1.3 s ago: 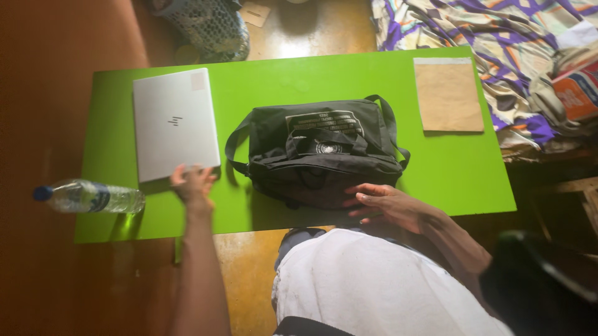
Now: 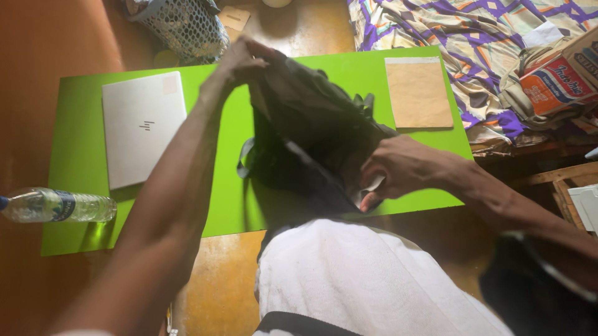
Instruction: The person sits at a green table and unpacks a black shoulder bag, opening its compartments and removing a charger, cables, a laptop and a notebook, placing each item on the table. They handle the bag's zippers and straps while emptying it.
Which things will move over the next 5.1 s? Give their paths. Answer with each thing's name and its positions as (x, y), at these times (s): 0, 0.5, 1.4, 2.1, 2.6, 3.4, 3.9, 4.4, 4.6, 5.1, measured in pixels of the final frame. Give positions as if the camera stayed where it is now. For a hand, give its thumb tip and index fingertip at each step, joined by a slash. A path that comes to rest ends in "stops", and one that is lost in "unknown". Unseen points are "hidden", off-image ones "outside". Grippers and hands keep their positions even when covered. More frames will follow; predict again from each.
black shoulder bag: (318, 145) (330, 152) (319, 166) (327, 162) (323, 171) stops
black laptop charger with cables: hidden hidden (340, 154) (356, 37) (392, 73) (297, 84) (330, 102) (313, 82) (310, 91) (100, 46)
left hand: (266, 64)/(279, 54) (295, 139)/(307, 86) (311, 200)/(311, 139) (364, 177)/(350, 109) (321, 124)/(329, 116) (241, 24)/(253, 28) (254, 128)/(261, 145) (349, 124)/(341, 102) (341, 120)/(340, 96) (55, 15)/(87, 32)
right hand: (362, 212)/(363, 191) (344, 180)/(325, 168) (352, 146)/(337, 137) outside/(381, 13) (521, 11)/(465, 64) (333, 99)/(329, 121) (322, 34)/(327, 50) outside outside (273, 145)/(277, 152)

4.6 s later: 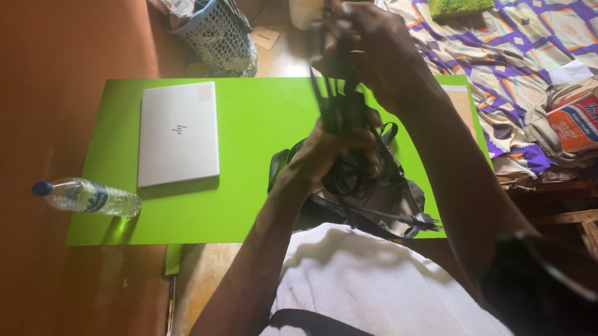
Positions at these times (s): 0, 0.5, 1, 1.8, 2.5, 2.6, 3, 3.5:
black laptop charger with cables: (346, 112) (159, 57) (219, 127) (269, 117) (282, 126) (285, 131) (273, 122) (273, 122)
left hand: (377, 141)/(375, 119) (128, 27)/(153, 44) (238, 115)/(246, 120) (252, 144)/(244, 143) (267, 180)/(268, 171) (251, 172)/(240, 164) (232, 151)/(197, 129) (241, 148)/(199, 122)
right hand: (355, 7)/(344, 24) (302, 160)/(304, 167) (270, 93)/(261, 100) (255, 113)/(273, 107) (267, 116)/(299, 110) (281, 118)/(309, 122) (261, 162)/(292, 127) (247, 161)/(244, 138)

